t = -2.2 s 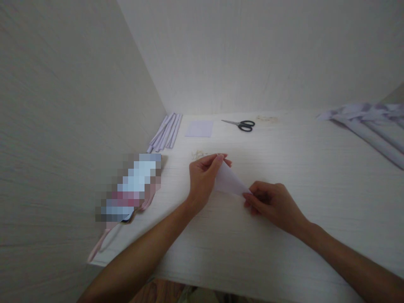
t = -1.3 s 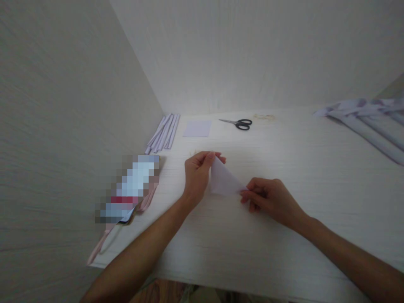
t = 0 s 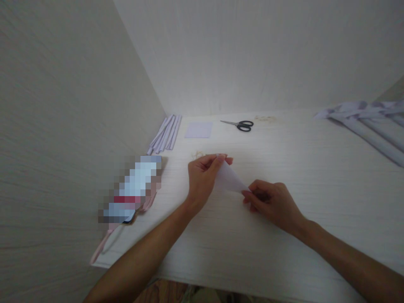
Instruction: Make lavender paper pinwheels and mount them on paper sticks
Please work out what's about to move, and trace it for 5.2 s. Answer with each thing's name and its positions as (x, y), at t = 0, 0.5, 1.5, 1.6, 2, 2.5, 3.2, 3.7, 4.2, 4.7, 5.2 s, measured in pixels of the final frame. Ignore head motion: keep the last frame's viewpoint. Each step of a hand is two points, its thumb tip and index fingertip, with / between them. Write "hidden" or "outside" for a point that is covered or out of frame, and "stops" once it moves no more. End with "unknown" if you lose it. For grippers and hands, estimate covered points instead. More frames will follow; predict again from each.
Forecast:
lavender paper square: (227, 179) (226, 180) (229, 178) (229, 179) (228, 184) (246, 175) (259, 187) (259, 188) (263, 190) (262, 190) (263, 197)
left hand: (224, 155)/(228, 157) (221, 152)/(224, 156) (225, 156)/(232, 163) (225, 156)/(232, 163) (227, 159)/(231, 169) (231, 164)/(234, 165) (251, 183)/(247, 193) (252, 184)/(251, 194) (254, 185)/(251, 197) (253, 185)/(249, 197) (255, 187)/(249, 200)
right hand: (243, 193)/(247, 201) (244, 192)/(250, 197) (246, 190)/(253, 196) (246, 191)/(253, 196) (246, 194)/(255, 198) (264, 165)/(267, 169) (261, 166)/(258, 171) (255, 175)/(256, 174) (268, 164)/(274, 160) (268, 161)/(271, 173) (263, 165)/(271, 179)

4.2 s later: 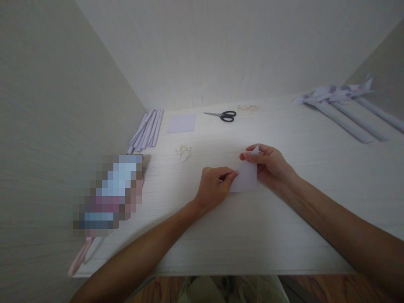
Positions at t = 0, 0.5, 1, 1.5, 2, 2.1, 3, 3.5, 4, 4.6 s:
lavender paper square: (245, 177) (244, 177) (245, 184) (268, 163) (248, 179) (253, 172) (247, 178) (251, 177) (249, 177) (226, 147)
left hand: (236, 173)/(235, 185) (235, 173)/(233, 185) (237, 175)/(233, 188) (232, 173)/(231, 184) (238, 176)/(232, 189) (238, 176)/(234, 190) (237, 175)/(233, 184) (239, 174)/(232, 184) (237, 177)/(231, 184) (188, 145)/(210, 143)
right hand: (249, 151)/(254, 147) (248, 148)/(251, 160) (243, 153)/(252, 165) (273, 132)/(283, 144) (249, 148)/(257, 161) (258, 141)/(264, 153) (244, 155)/(250, 164) (251, 150)/(261, 155) (255, 152)/(258, 154) (242, 164)/(248, 165)

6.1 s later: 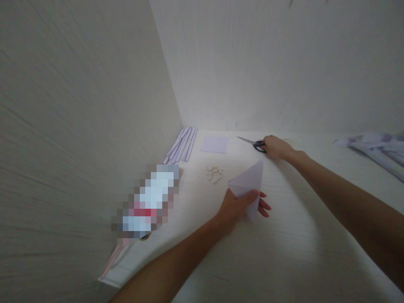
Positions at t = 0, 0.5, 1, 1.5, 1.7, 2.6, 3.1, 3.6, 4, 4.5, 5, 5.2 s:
lavender paper square: (249, 187) (249, 187) (250, 185) (252, 188) (253, 189) (255, 193) (256, 194) (256, 197) (255, 194) stops
black-handled scissors: (254, 144) (279, 145) (320, 231) (316, 241) (316, 243) (317, 247) (318, 248) (319, 250) (317, 249) stops
left hand: (260, 190)/(264, 197) (259, 191)/(259, 196) (259, 190)/(260, 196) (260, 194)/(262, 201) (261, 196)/(262, 202) (264, 200)/(264, 202) (265, 203)/(266, 203) (265, 206)/(265, 205) (264, 202)/(264, 204) stops
right hand: (262, 147)/(264, 147) (278, 155)/(275, 158) (329, 240)/(321, 257) (318, 254)/(330, 274) (318, 254)/(333, 275) (317, 262)/(337, 279) (318, 263)/(340, 283) (320, 265)/(345, 286) (314, 262)/(339, 282) (313, 257)/(339, 282) stops

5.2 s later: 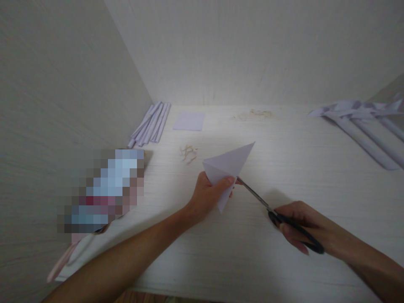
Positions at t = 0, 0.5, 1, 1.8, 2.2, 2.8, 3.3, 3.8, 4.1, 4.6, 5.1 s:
lavender paper square: (226, 171) (226, 170) (225, 165) (234, 170) (242, 175) (246, 177) (242, 181) (245, 184) (245, 181) (235, 175) (234, 174)
black-handled scissors: (277, 216) (277, 216) (287, 203) (285, 168) (289, 165) (282, 166) (285, 166) (290, 162) (286, 161) (285, 161) (289, 164)
left hand: (234, 177)/(235, 179) (234, 176)/(236, 179) (232, 171)/(236, 171) (234, 177)/(240, 179) (232, 180)/(242, 173) (233, 184)/(247, 179) (253, 205)/(244, 186) (232, 171)/(242, 173) (254, 209)/(244, 167) (225, 167)/(232, 171) (233, 175)/(231, 168)
right hand: (274, 225)/(294, 242) (275, 227)/(293, 241) (293, 213)/(294, 231) (264, 174)/(262, 177) (269, 170)/(263, 174) (258, 174)/(259, 175) (260, 176)/(262, 175) (259, 177)/(263, 170) stops

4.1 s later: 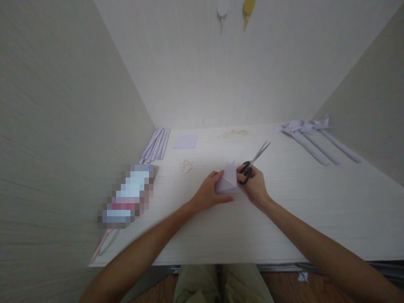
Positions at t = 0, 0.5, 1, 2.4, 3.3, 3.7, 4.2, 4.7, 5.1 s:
lavender paper square: (227, 180) (220, 177) (219, 176) (218, 177) (220, 178) (221, 178) (222, 181) stops
left hand: (233, 197)/(227, 171) (212, 170)/(219, 174) (218, 176)/(217, 173) (220, 178)/(218, 172) (216, 171)/(216, 172) (219, 176)/(217, 171) (221, 178)/(218, 172) (215, 169)/(217, 175) (216, 169)/(220, 176)

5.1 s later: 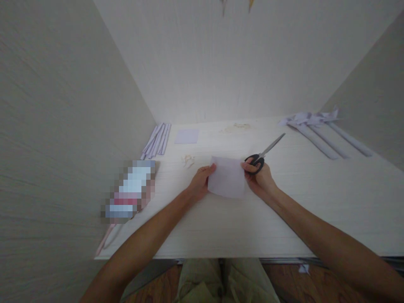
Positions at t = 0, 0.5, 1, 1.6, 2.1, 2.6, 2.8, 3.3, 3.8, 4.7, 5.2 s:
lavender paper square: (227, 177) (232, 166) (229, 167) (219, 160) (225, 154) (225, 149) (226, 147) (218, 126) (214, 121) (217, 125) (218, 127)
black-handled scissors: (262, 155) (273, 152) (268, 153) (253, 162) (257, 163) (256, 160) (255, 157) (239, 162) (230, 171) stops
left hand: (218, 164)/(222, 171) (222, 170)/(226, 178) (224, 173)/(223, 180) (214, 164)/(216, 167) (218, 156)/(216, 154) (219, 149)/(218, 146) (224, 147)/(224, 147) (215, 127)/(213, 127) (210, 121)/(209, 119) (214, 124)/(213, 125) (214, 124)/(214, 128)
right hand: (242, 163)/(248, 164) (250, 157)/(259, 159) (245, 159)/(251, 161) (232, 173)/(239, 170) (235, 167)/(243, 169) (236, 164)/(243, 167) (236, 161)/(242, 165) (233, 164)/(231, 171) (223, 175)/(227, 182) (223, 172)/(227, 182) (222, 171)/(228, 182)

